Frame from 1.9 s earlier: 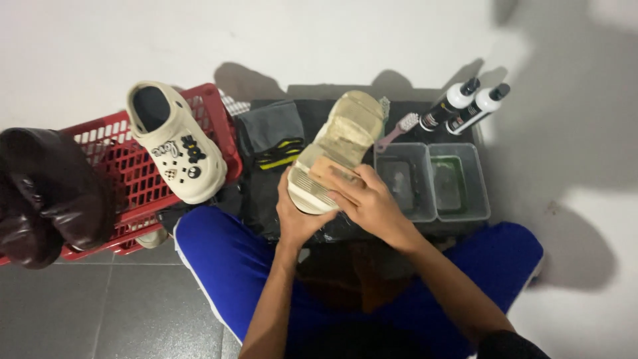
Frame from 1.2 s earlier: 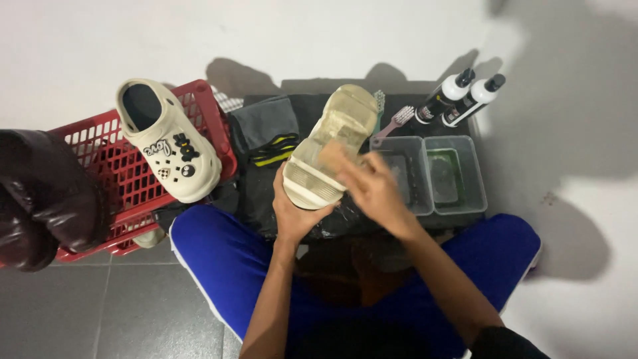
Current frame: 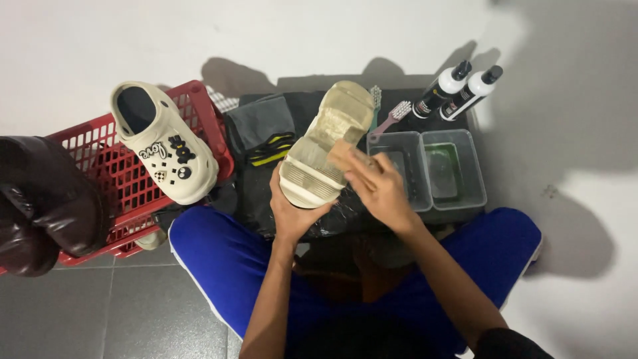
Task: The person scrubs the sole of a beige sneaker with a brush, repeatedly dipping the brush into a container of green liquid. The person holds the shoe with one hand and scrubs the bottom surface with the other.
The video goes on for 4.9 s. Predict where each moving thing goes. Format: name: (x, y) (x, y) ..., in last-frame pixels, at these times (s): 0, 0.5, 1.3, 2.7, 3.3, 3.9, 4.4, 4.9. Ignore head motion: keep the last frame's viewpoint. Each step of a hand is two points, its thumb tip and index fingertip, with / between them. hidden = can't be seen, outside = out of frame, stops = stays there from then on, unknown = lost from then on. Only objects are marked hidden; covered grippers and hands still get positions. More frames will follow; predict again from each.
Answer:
wooden scrub brush: (354, 162) (344, 173) (358, 158) (343, 181) (349, 173) (348, 168) (350, 165) (343, 167)
right hand: (347, 177)/(346, 155) (337, 193)/(335, 170) (353, 174)/(353, 152) (337, 202)/(337, 180) (341, 191)/(342, 168) (341, 187)/(340, 165) (345, 177)/(344, 157) (339, 184)/(338, 162)

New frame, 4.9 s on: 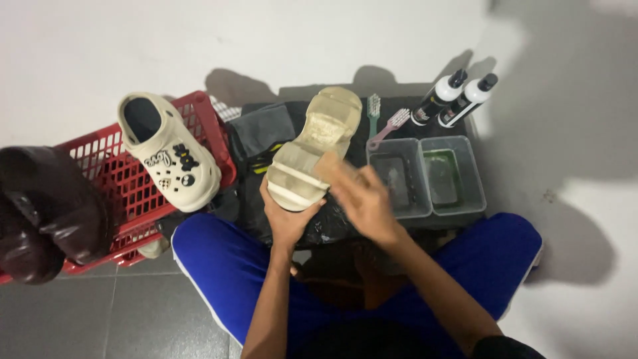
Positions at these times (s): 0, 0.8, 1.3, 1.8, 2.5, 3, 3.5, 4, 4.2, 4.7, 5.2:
beige clog shoe: (314, 149) (315, 148) (316, 148) (320, 148) (320, 149) (322, 150) (323, 151) stops
wooden scrub brush: (339, 174) (352, 161) (340, 182) (349, 168) (327, 174) (330, 170) (330, 155) (326, 158) (317, 165) (331, 146) (322, 162)
left hand: (327, 203)/(272, 172) (328, 202)/(272, 171) (329, 201)/(272, 170) (332, 204)/(276, 168) (332, 204)/(275, 167) (332, 207)/(277, 168) (334, 207)/(279, 169) (333, 208)/(279, 170) (331, 208)/(277, 170) (340, 210)/(284, 169) (334, 210)/(281, 173)
right hand: (336, 190)/(334, 169) (349, 173)/(348, 153) (331, 200)/(331, 177) (343, 183)/(341, 164) (328, 192)/(321, 175) (326, 189)/(321, 171) (327, 170)/(321, 152) (323, 173)/(315, 159) (316, 181)/(310, 164) (325, 159)/(322, 140) (323, 176)/(314, 160)

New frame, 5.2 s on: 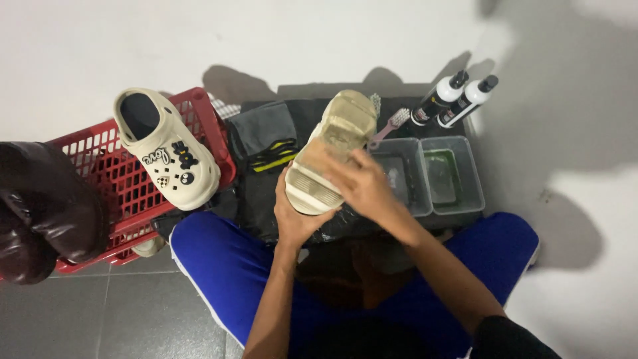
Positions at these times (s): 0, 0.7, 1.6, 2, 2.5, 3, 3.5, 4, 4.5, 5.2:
wooden scrub brush: (329, 160) (464, 156) (356, 180) (357, 170) (344, 175) (327, 174) (337, 148) (319, 161) (322, 160) (318, 173)
right hand: (329, 174)/(321, 158) (462, 154)/(461, 140) (349, 198)/(347, 172) (352, 185)/(350, 164) (341, 193)/(337, 173) (324, 192)/(317, 177) (328, 163)/(326, 143) (322, 181)/(312, 165) (322, 181)/(315, 159) (314, 191)/(308, 171)

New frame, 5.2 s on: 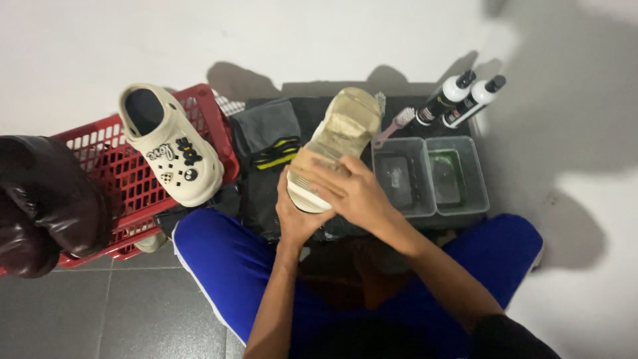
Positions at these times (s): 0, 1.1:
wooden scrub brush: (319, 169) (338, 150)
right hand: (315, 187)/(310, 167) (333, 166)/(330, 147)

